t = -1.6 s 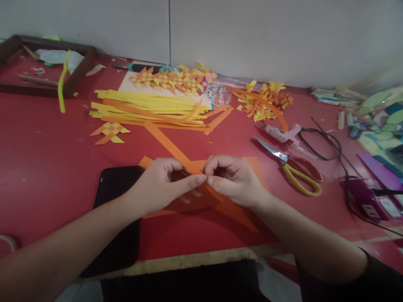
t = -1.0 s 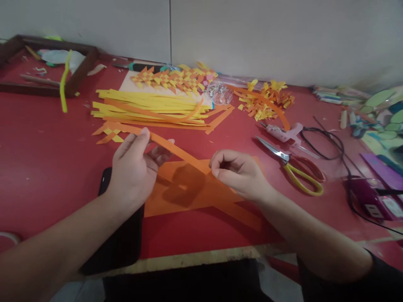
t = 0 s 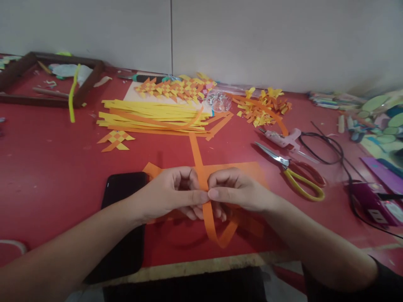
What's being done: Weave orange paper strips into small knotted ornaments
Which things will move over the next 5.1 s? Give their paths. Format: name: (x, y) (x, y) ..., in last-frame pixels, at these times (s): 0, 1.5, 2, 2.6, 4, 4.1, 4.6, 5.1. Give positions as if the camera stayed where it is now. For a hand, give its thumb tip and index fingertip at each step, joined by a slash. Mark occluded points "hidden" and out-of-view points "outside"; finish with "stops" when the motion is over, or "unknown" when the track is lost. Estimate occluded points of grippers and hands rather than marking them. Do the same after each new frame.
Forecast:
long orange paper strip: (207, 204) (219, 194) (225, 211) (231, 216) (218, 234) (218, 233) (216, 235) (216, 236)
left hand: (217, 202)/(199, 192) (189, 162)/(182, 139) (201, 172)/(202, 167) (198, 165)/(197, 165) (203, 189)/(199, 200) (204, 188)/(200, 199) (202, 183)/(197, 196) (205, 186)/(197, 199)
right hand: (208, 192)/(213, 200) (221, 199)/(240, 211) (208, 181)/(198, 204) (205, 184)/(212, 188) (210, 188)/(212, 194) stops

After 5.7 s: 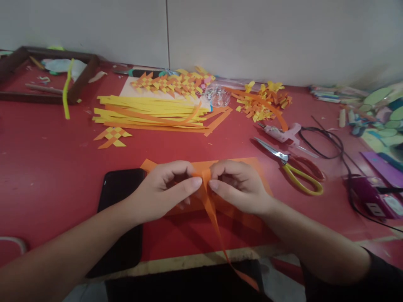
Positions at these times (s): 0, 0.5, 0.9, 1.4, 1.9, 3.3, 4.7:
long orange paper strip: (215, 223) (215, 225) (214, 227) (203, 226) (205, 223) (204, 216) (204, 208)

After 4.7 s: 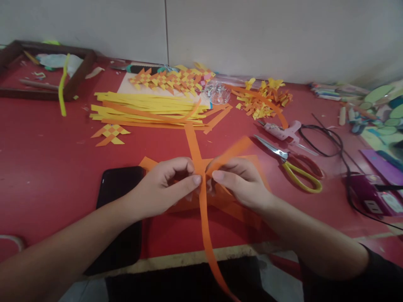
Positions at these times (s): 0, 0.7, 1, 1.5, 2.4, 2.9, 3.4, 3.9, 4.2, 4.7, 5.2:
long orange paper strip: (203, 206) (206, 196) (207, 197) (207, 196) (207, 196) (208, 196) (205, 196) (208, 196) (208, 198) (208, 198) (208, 194)
left hand: (204, 177)/(195, 186) (200, 168)/(192, 181) (207, 178)/(200, 187) (202, 173)/(199, 181) (202, 175)/(199, 186) (206, 180)/(208, 189) (204, 175)/(211, 180) (206, 181)/(208, 188) (205, 180)/(204, 186) (207, 183)/(207, 193) (201, 175)/(203, 189)

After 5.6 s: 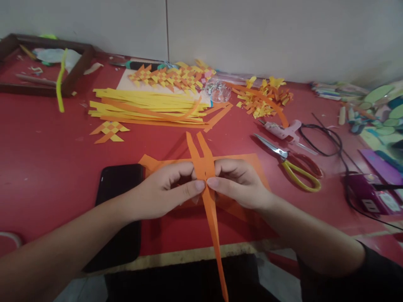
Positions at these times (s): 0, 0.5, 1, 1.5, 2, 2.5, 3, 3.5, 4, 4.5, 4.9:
long orange paper strip: (209, 196) (207, 191) (206, 190) (203, 183) (205, 185) (203, 178) (202, 174) (202, 171) (199, 167) (191, 164) (187, 161)
left hand: (209, 183)/(204, 193) (208, 178)/(202, 196) (209, 179)/(209, 189) (210, 192)/(206, 201) (204, 184)/(207, 192) (208, 194)/(203, 206) (205, 184)/(208, 194) (207, 190)/(202, 205) (209, 193)/(207, 207) (210, 182)/(204, 199) (207, 189)/(204, 206)
right hand: (208, 182)/(217, 191) (208, 171)/(215, 182) (207, 183)/(219, 189) (211, 177)/(219, 186) (209, 183)/(220, 191) (208, 195)/(220, 200) (210, 182)/(220, 192) (209, 188)/(220, 195) (208, 177)/(216, 185) (210, 177)/(219, 184) (211, 179)/(218, 188)

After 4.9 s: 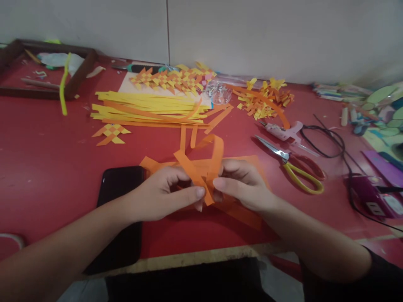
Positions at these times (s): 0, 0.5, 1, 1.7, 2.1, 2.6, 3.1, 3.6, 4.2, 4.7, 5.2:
long orange paper strip: (188, 164) (201, 158) (196, 155) (194, 152) (193, 150) (192, 147) (195, 138) (170, 156) (170, 105) (163, 107) (163, 107)
long orange paper strip: (220, 204) (220, 204) (220, 204) (220, 204) (220, 204) (220, 204) (220, 204) (220, 204) (220, 204) (187, 186) (212, 155)
left hand: (208, 191)/(205, 209) (206, 187)/(206, 200) (209, 186)/(205, 201) (209, 189)/(205, 207) (206, 183)/(206, 204) (203, 173)/(199, 195) (207, 185)/(193, 199) (180, 145)/(180, 146) (138, 111)/(122, 88) (167, 181)/(169, 175) (178, 151)/(177, 152)
right hand: (211, 182)/(219, 191) (208, 185)/(219, 195) (207, 181)/(218, 192) (208, 188)/(216, 199) (208, 188)/(214, 199) (217, 168)/(224, 186) (202, 182)/(209, 182) (203, 184)/(207, 178) (207, 124)/(205, 122) (197, 192)/(199, 189) (239, 151)/(238, 153)

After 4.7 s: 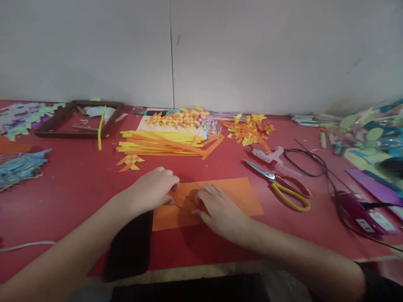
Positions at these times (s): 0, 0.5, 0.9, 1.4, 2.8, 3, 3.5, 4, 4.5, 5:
long orange paper strip: (188, 202) (203, 177) (207, 182) (205, 186) (205, 187) stops
left hand: (172, 200)/(174, 195) (181, 175)/(180, 175) (193, 183)/(194, 183) stops
right hand: (198, 210)/(199, 207) (228, 173)/(228, 175) (229, 165)/(226, 165) (225, 173)/(226, 166) (225, 187)/(228, 172) (224, 185)/(228, 172) (226, 186)/(228, 172) (224, 187)/(228, 173) (225, 187)/(229, 173) (225, 175)/(231, 165)

